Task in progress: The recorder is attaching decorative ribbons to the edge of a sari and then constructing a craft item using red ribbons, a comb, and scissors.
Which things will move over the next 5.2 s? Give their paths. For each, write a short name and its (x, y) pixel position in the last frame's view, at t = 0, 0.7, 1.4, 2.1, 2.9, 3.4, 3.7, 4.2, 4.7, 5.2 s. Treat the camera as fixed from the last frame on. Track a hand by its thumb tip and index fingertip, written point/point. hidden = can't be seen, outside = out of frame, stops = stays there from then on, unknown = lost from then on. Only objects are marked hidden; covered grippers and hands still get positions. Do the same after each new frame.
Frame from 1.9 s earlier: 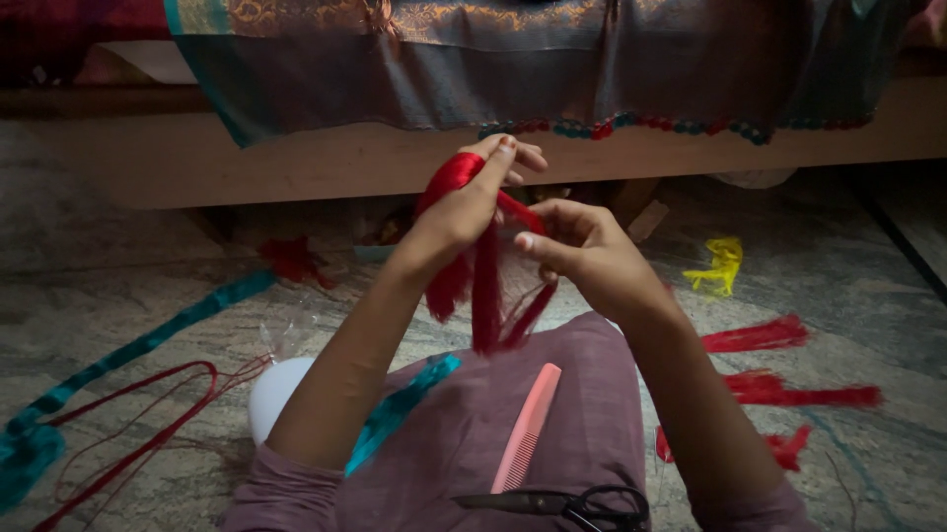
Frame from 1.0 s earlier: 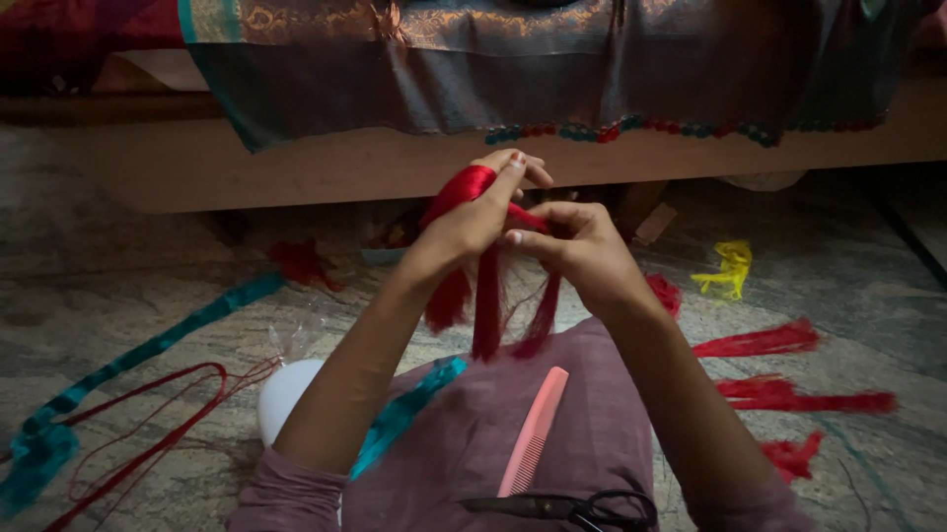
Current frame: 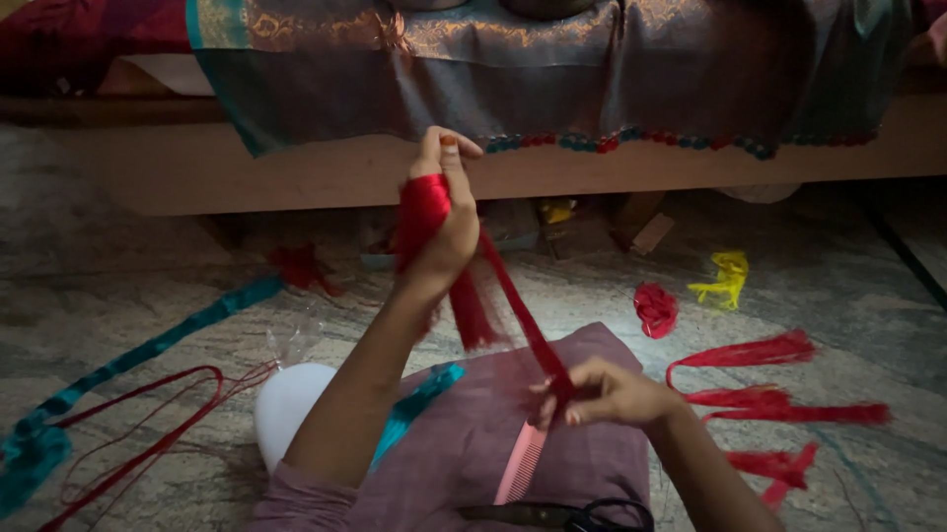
red silk thread bundle: (426, 214) (476, 269) (489, 270) (456, 239) (520, 315) (574, 438) (458, 393) (482, 395) (421, 345) (495, 264)
red thread strand with orange tip: hidden hidden hidden hidden hidden (738, 403) (779, 437) (837, 483) (809, 473) (834, 471)
left hand: (447, 139)/(473, 154) (515, 209)/(526, 210) (510, 207)/(530, 221) (491, 164)/(513, 171) (573, 267)/(578, 266) (528, 434)/(610, 508) (336, 358)/(391, 325) (407, 313)/(435, 299) (462, 302)/(499, 330) (573, 231)/(602, 243)
right hand: (566, 420)/(550, 417) (539, 295)/(523, 294) (560, 313)/(548, 326) (606, 320)/(588, 328) (569, 351)/(551, 338) (772, 348)/(767, 349) unknown

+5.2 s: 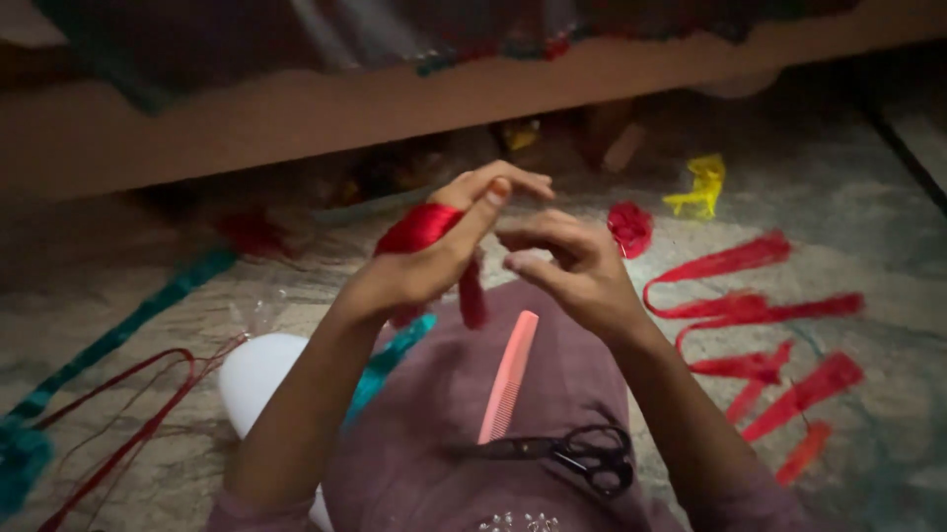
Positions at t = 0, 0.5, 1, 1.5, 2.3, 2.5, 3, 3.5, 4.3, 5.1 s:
red silk thread bundle: (422, 232) (423, 199) (421, 194) (414, 194) (402, 204) (397, 210) (405, 227) (411, 253) (407, 266) (358, 239)
left hand: (497, 183)/(538, 192) (491, 147)/(531, 169) (477, 136)/(506, 158) (471, 134)/(504, 159) (446, 148)/(472, 167) (436, 150)/(462, 168) (466, 165)/(503, 189) (501, 215)/(507, 203) (466, 212)/(483, 201) (357, 157)/(383, 151)
right hand: (516, 264)/(507, 244) (494, 233)/(489, 222) (494, 226)/(485, 216) (466, 222)/(458, 219) (465, 231)/(452, 205) (468, 236)/(459, 234) (497, 386)/(459, 371) (548, 445)/(484, 407) (557, 282)/(551, 270) (524, 299)/(512, 306)

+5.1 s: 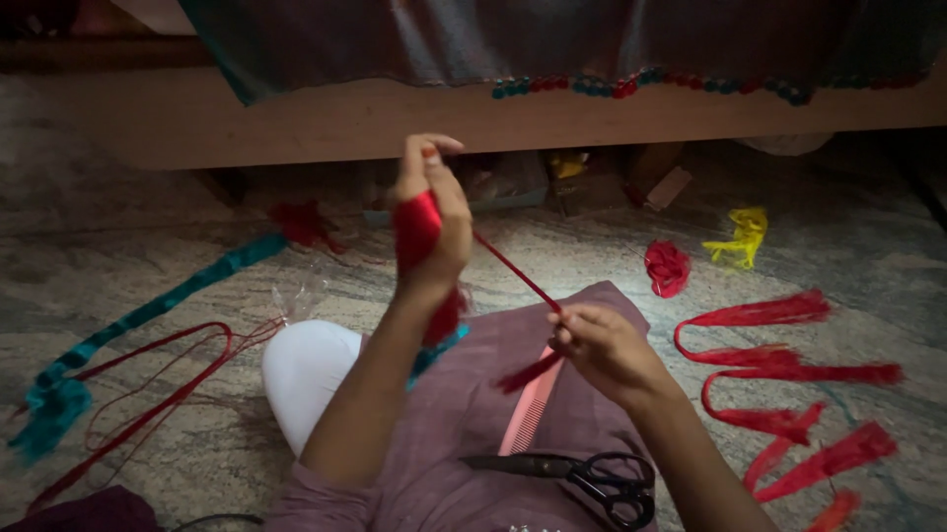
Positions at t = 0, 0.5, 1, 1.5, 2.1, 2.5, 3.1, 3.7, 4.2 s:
red silk thread bundle: (419, 233) (413, 236) (447, 258) (472, 270) (295, 398) (335, 390) (415, 311) (482, 369) (571, 398)
red silk thread strand: hidden hidden hidden hidden (733, 215) (714, 261) (620, 338) stops
left hand: (436, 156)/(460, 154) (431, 163)/(456, 163) (479, 181)/(497, 187) (503, 212)/(536, 223) (110, 373)/(183, 329) (213, 307)/(222, 277) (446, 261)/(485, 243) (334, 287)/(342, 272) (558, 370)/(584, 391)
right hand: (566, 316)/(552, 321) (606, 375)/(601, 368) (506, 285)/(491, 292) (554, 296)/(537, 306) (820, 170)/(823, 169) (671, 297)/(668, 306) (511, 351)/(522, 304) (651, 416)/(634, 436) (651, 369)/(635, 388)

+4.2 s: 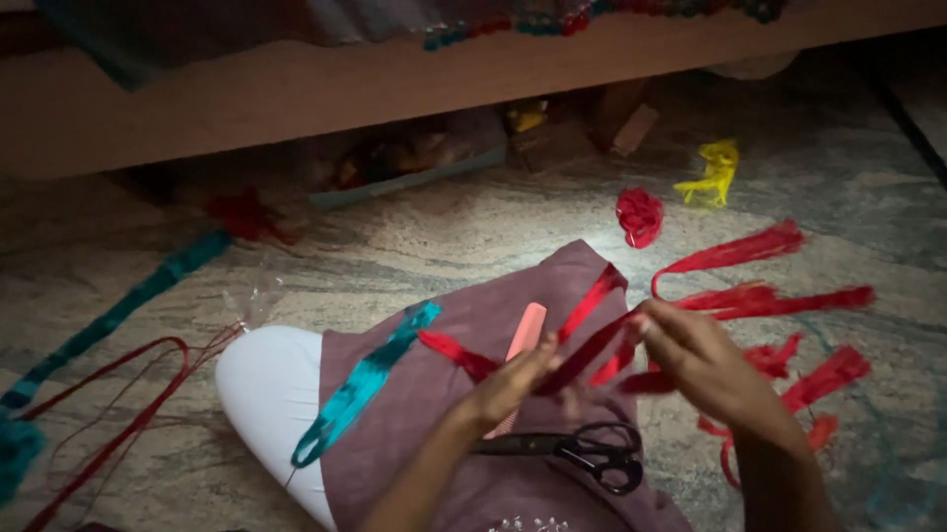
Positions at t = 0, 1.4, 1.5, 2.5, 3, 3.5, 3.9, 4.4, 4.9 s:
red silk thread bundle: (555, 372) (500, 398) (497, 420) (668, 361) hidden hidden hidden hidden hidden
red silk thread strand: (587, 303) (587, 303) (587, 303) (587, 303) (587, 303) (587, 303) (590, 329) (586, 335) (577, 337)
left hand: (541, 346)/(569, 363) (491, 380)/(509, 406) (497, 392)/(497, 414) (530, 411)/(528, 406) (528, 387)/(512, 380) (575, 411)/(581, 360) (581, 397)/(570, 382) (573, 389)/(569, 375) (545, 372)/(542, 365)
right hand: (629, 336)/(615, 356) (531, 395)/(515, 382) (519, 426)/(493, 414) (837, 373)/(816, 366) unknown

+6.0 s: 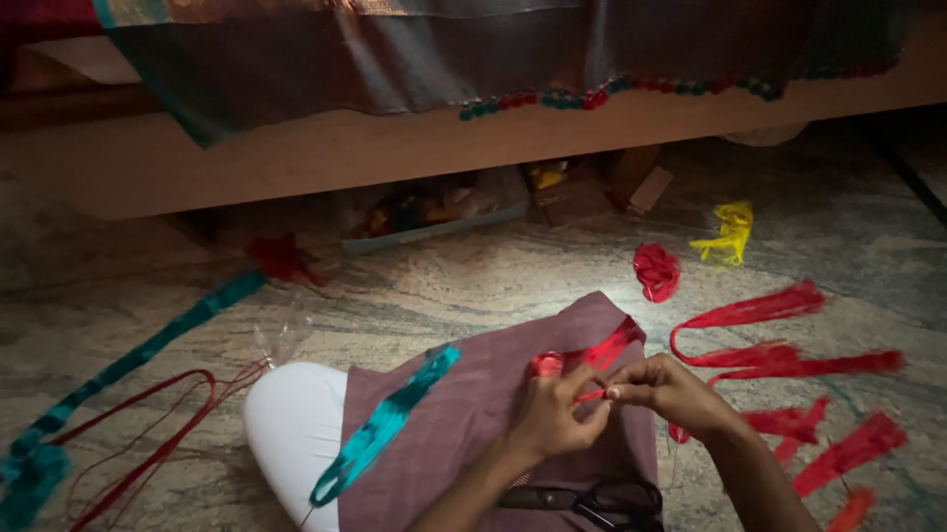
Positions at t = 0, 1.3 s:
left hand: (606, 401)/(599, 384) (546, 332)/(553, 332)
right hand: (616, 393)/(606, 394) (667, 415)/(674, 418)

